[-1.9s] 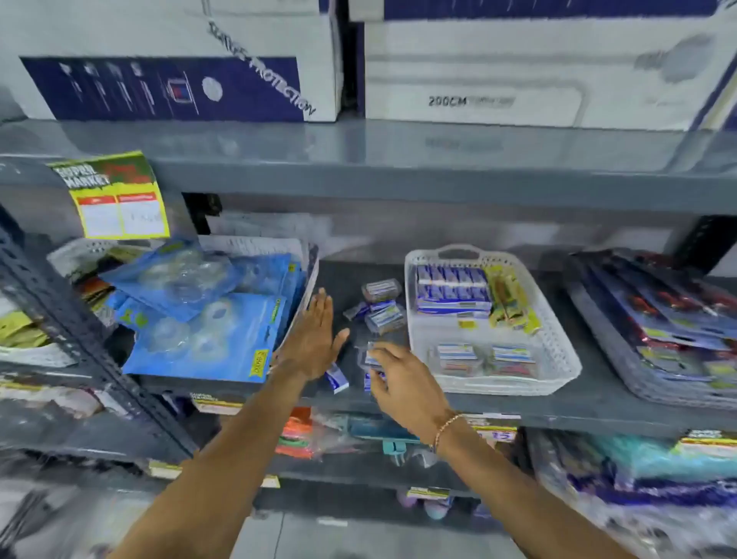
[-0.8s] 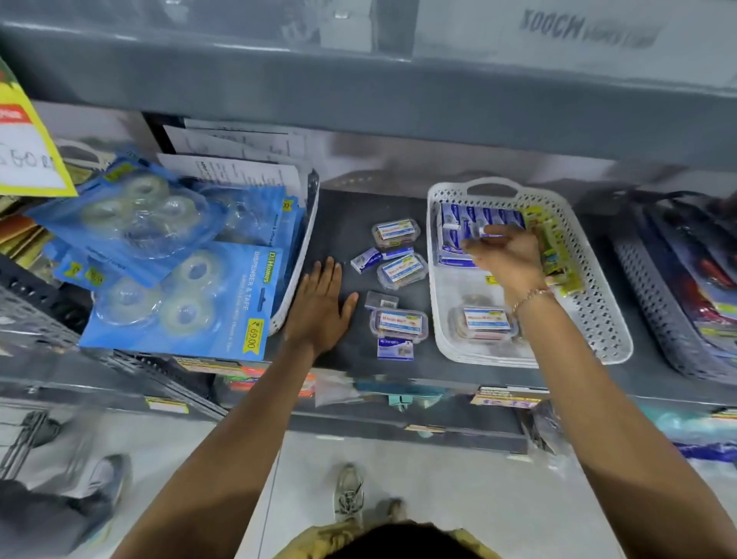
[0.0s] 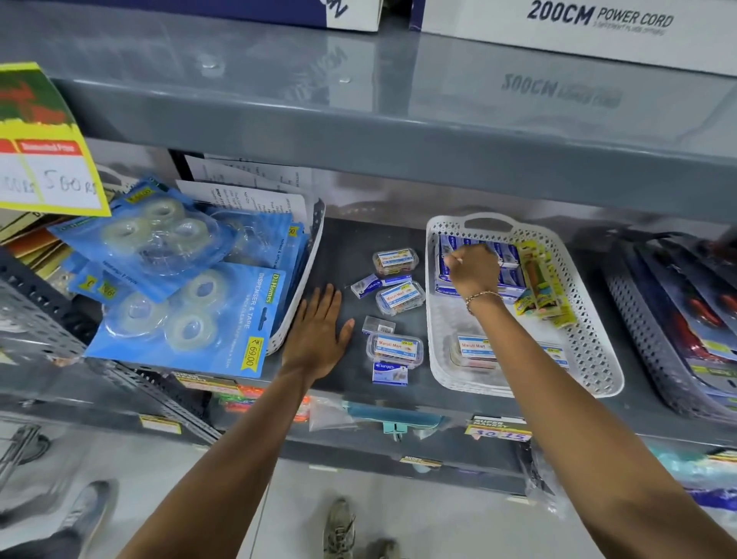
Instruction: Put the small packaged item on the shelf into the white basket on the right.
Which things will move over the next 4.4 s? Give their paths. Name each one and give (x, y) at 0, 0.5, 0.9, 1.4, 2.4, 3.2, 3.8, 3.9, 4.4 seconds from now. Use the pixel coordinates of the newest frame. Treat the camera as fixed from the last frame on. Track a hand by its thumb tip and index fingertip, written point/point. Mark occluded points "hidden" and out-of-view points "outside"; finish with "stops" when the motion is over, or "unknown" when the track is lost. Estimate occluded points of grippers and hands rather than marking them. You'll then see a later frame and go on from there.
small blue and white box: (365, 285) (359, 287) (362, 275) (492, 259) hidden (463, 251) (458, 258) hidden hidden
right hand: (452, 257)/(450, 274) (373, 286)/(354, 277) (366, 274)/(356, 270) (491, 260)/(492, 260) (448, 263)/(465, 275) (474, 241)/(476, 239) (465, 259)/(462, 264) (486, 257)/(482, 268) (469, 261)/(478, 276)

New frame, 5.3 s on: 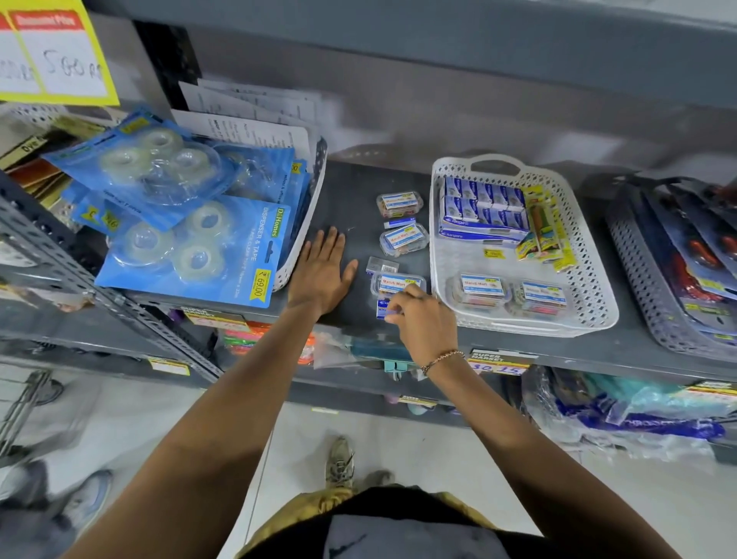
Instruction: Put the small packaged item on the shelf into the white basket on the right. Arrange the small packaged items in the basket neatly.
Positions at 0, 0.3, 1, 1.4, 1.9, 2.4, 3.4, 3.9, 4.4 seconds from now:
small blue and white box: (386, 309) (386, 309) (392, 328) (470, 212) (503, 213) hidden hidden hidden hidden
small blue and grey box: (382, 266) (382, 266) (382, 266) (382, 266) (382, 266) (382, 266) (374, 263) (387, 215) (506, 212)
right hand: (389, 316)/(390, 305) (390, 318)/(392, 298) (390, 333)/(393, 317) (467, 225)/(465, 216) (491, 206)/(495, 211) (492, 211)/(498, 228) (376, 270)/(376, 257) (396, 211)/(388, 210) (492, 223)/(493, 216)

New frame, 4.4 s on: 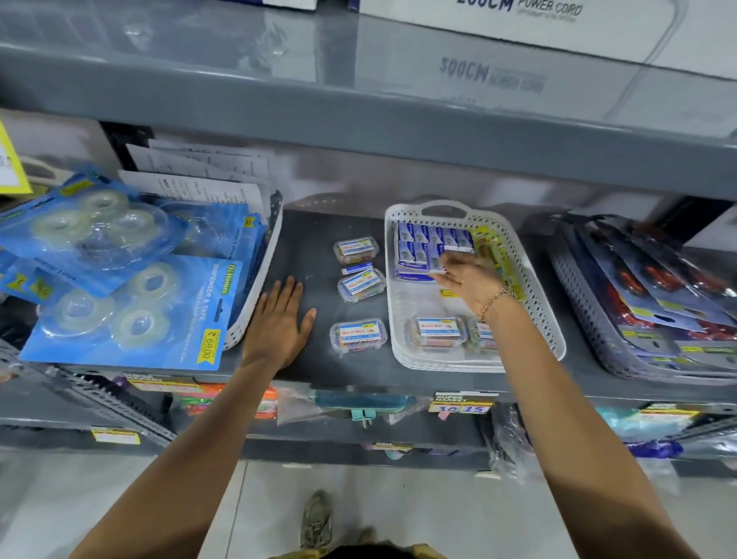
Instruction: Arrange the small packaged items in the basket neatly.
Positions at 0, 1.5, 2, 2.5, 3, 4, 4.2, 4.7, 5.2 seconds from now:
small blue and white box: (356, 269) hidden (377, 240) (451, 258) (482, 259) (470, 262) hidden hidden hidden
right hand: (443, 266)/(442, 260) (336, 266)/(358, 249) (373, 250)/(387, 235) (445, 277)/(456, 244) (479, 258)/(488, 262) (472, 269)/(465, 257) (469, 283)/(465, 255) (465, 286)/(456, 249) (451, 287)/(440, 249)

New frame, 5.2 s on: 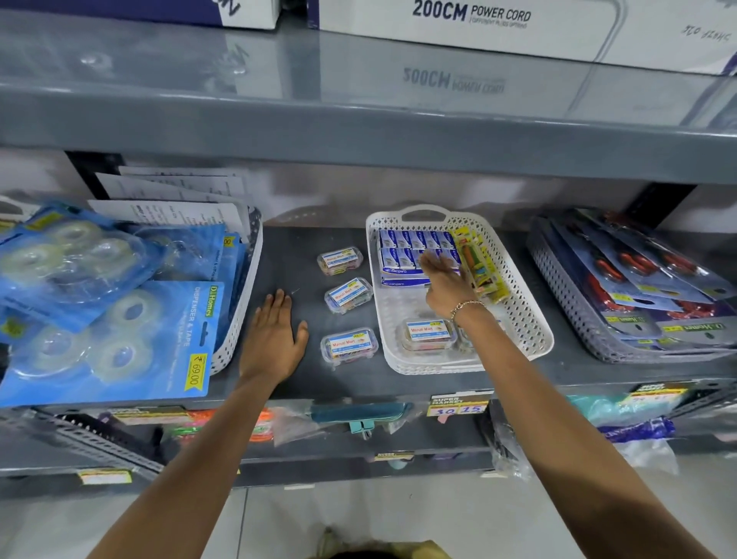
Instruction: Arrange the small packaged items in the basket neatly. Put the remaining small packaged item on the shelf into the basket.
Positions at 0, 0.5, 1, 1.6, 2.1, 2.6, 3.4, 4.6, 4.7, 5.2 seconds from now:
clear plastic case with label: (349, 346) (349, 346) (349, 346) (349, 346) (349, 346) (349, 346) (337, 284) (328, 302) (328, 302) (335, 270)
clear plastic case with label: (348, 295) (348, 295) (348, 295) (348, 295) (348, 295) (348, 295) (345, 301) (330, 316) (330, 316) (327, 284)
right hand: (436, 290)/(423, 253) (428, 287)/(420, 255) (415, 294)/(406, 253) (403, 298)/(394, 256) (395, 290)/(392, 257) (352, 312)/(346, 302) (346, 298)/(331, 276) (335, 325)/(337, 296) (335, 326)/(336, 296) (334, 302)/(334, 264)

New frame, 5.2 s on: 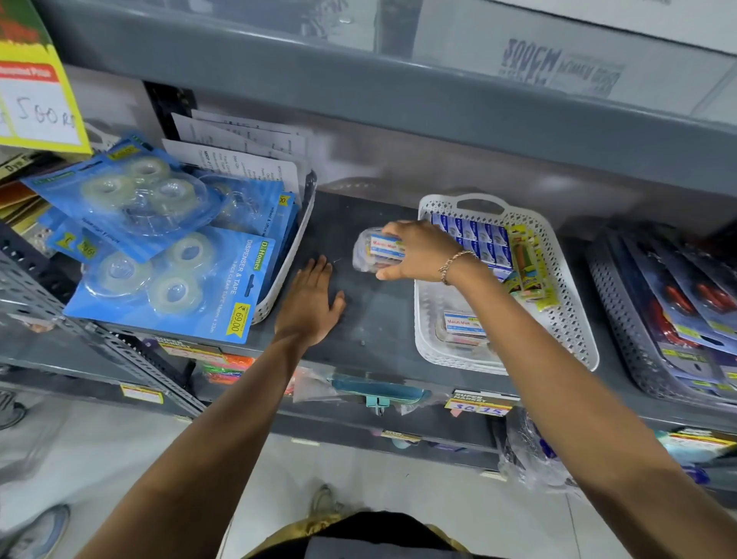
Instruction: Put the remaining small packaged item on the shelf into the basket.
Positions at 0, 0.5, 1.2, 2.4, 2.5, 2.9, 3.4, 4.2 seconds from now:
clear plastic case with label: (383, 247) (461, 273) (456, 288) (456, 288) (457, 288) (463, 291) stops
clear plastic case with label: (373, 259) (456, 285) (453, 299) (452, 299) (453, 298) (460, 302) stops
clear plastic case with label: (386, 237) (386, 237) (386, 237) (386, 237) (386, 237) (386, 237) (378, 237) (515, 258)
right hand: (377, 278)/(383, 241) (456, 303)/(463, 267) (456, 311)/(458, 288) (453, 309)/(456, 283) (453, 309)/(456, 281) (463, 230)/(464, 220) (389, 253)/(382, 234) (515, 282)/(516, 247)

